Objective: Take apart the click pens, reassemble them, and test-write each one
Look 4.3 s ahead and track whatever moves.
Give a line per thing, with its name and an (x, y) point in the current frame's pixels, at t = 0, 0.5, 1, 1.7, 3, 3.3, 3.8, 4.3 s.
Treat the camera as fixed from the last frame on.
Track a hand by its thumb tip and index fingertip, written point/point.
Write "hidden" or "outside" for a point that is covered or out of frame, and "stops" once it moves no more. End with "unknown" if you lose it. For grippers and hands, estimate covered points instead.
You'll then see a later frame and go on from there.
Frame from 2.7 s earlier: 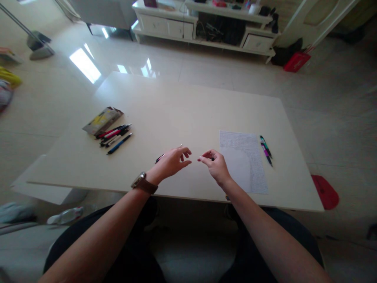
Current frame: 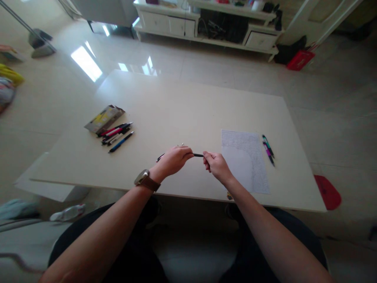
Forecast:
red pen barrel: (160, 158) (160, 158) (160, 158) hidden (169, 152) (169, 151) (165, 156) (165, 156)
black pen grip section: (198, 156) (195, 156) (196, 155) (182, 154) stops
small metal pen tip: hidden (201, 156) (203, 155) hidden (187, 152) stops
scribbled sheet of paper: (244, 160) (244, 160) (244, 160) (244, 160) (244, 160) (244, 160) (244, 160) (239, 149)
left hand: (194, 155)/(192, 160) (192, 154)/(185, 163) (191, 154)/(188, 160) (180, 159)/(178, 160) (171, 151)/(167, 151) (174, 153)/(174, 154) (226, 199)/(230, 194) (231, 194)/(236, 178)
right hand: (203, 150)/(204, 163) (199, 157)/(202, 160) (201, 157)/(202, 156) (203, 157)/(204, 158) (190, 162)/(187, 155) (188, 180)/(184, 174) (170, 207)/(160, 194) unknown

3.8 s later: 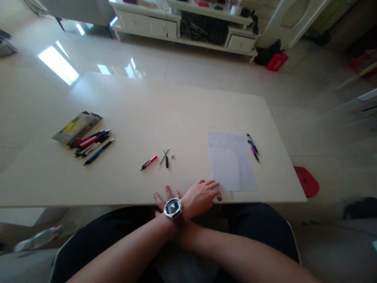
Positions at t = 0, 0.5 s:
scribbled sheet of paper: (232, 160) (225, 150)
left hand: (215, 201)/(219, 195) (220, 196)/(224, 178)

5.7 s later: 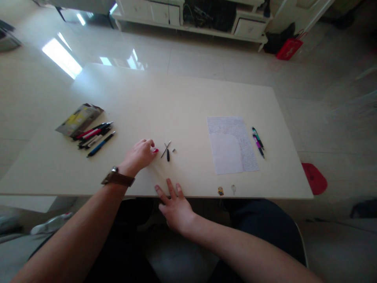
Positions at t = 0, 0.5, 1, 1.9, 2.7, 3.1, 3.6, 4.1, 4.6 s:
red pen barrel: (154, 152) (158, 136) (164, 141) (178, 153) (179, 155) (179, 152) (180, 152) (166, 137) (161, 144)
thin ink refill: (166, 150) (166, 150) (167, 148) (188, 151) (185, 150) (185, 150) (178, 138) (171, 129) (169, 140)
left hand: (156, 151)/(155, 148) (159, 141)/(161, 137) (163, 154)/(163, 156) (187, 158)/(183, 158) (185, 161)/(183, 158) (186, 154)/(184, 155) (187, 154)/(183, 153) (171, 140)/(170, 140) (164, 147)/(167, 146)
right hand: (165, 215)/(162, 209) (165, 213)/(162, 208) (164, 214)/(161, 208) (192, 142)/(193, 149) (188, 144)/(187, 149) (188, 143)/(188, 148) (184, 146)/(190, 155) (179, 151)/(186, 149) (180, 156)/(184, 157)

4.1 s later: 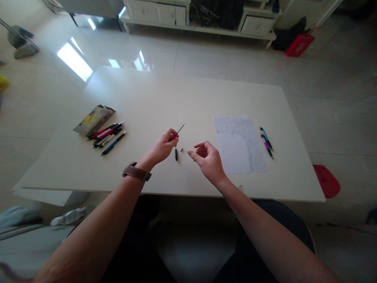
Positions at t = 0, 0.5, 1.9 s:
red pen barrel: (174, 137) (169, 143) (187, 146)
thin ink refill: (180, 129) (176, 140) (197, 143)
left hand: (179, 140)/(178, 140) (172, 146)/(174, 146) (194, 146)/(195, 151)
right hand: (188, 151)/(194, 149) (190, 155)/(193, 156) (211, 137)/(214, 137)

